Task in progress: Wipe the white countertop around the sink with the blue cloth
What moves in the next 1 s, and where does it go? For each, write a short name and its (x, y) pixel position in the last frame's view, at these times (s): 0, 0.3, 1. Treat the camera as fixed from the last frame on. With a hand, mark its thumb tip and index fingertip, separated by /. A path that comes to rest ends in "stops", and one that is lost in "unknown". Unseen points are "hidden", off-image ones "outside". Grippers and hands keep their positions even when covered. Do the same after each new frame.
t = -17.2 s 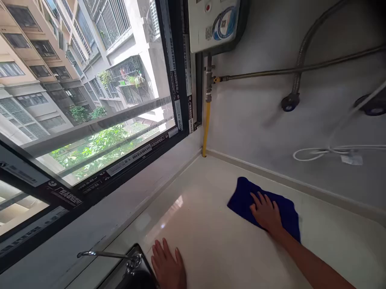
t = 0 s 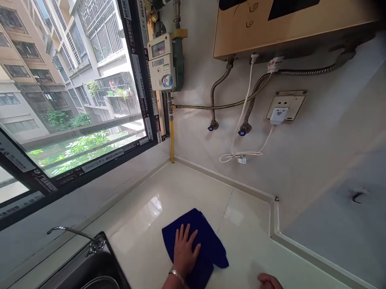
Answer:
blue cloth: (194, 243) (185, 259) (190, 286)
left hand: (200, 247)/(201, 236) (189, 265)/(189, 248) outside

